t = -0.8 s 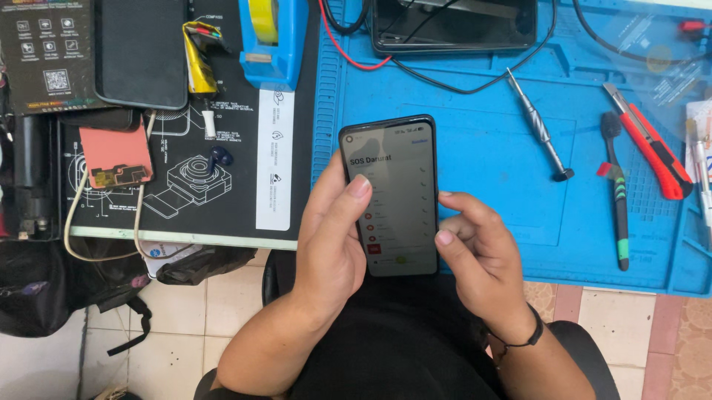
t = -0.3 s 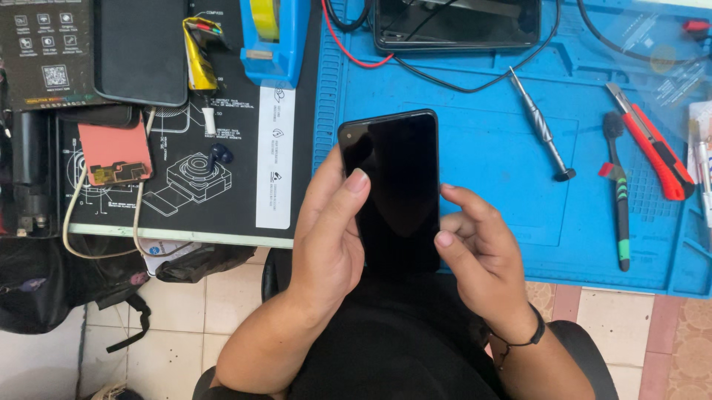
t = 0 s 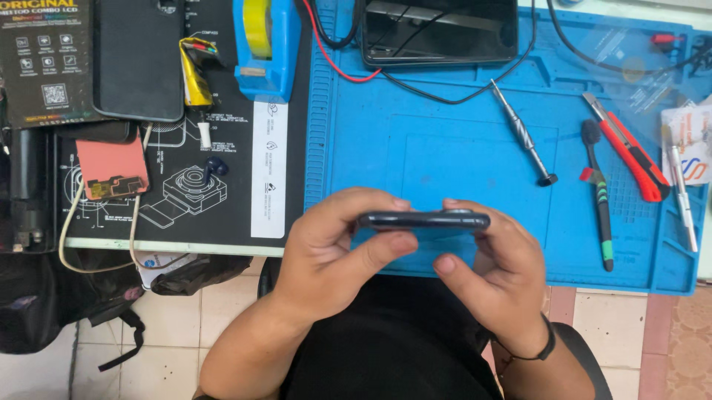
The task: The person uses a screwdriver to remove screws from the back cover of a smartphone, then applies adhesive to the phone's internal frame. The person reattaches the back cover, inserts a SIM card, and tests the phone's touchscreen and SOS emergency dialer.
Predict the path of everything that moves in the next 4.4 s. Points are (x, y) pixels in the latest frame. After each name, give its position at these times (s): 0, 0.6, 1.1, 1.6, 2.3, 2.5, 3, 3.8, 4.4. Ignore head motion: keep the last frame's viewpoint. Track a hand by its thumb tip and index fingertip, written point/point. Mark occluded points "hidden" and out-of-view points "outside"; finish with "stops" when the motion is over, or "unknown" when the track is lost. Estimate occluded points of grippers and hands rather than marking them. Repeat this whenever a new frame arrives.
black smartphone with lit screen: (423, 221) (431, 252) (423, 191) (420, 196) (415, 190) (422, 194) (412, 201) stops
left hand: (405, 246)/(399, 214) (420, 272)/(423, 227) (412, 221)/(413, 190) (410, 226)/(381, 145) (355, 187)/(385, 135) (353, 190)/(391, 142) (354, 191)/(441, 206) (359, 186)/(434, 201) (359, 185)/(438, 198)
right hand: (434, 259)/(451, 207) (431, 266)/(458, 229) (502, 163)/(483, 132) (469, 198)/(454, 159) (467, 193)/(455, 156) (473, 196)/(451, 169) (462, 195)/(443, 170) (438, 207)/(484, 141) (491, 193)/(504, 155)

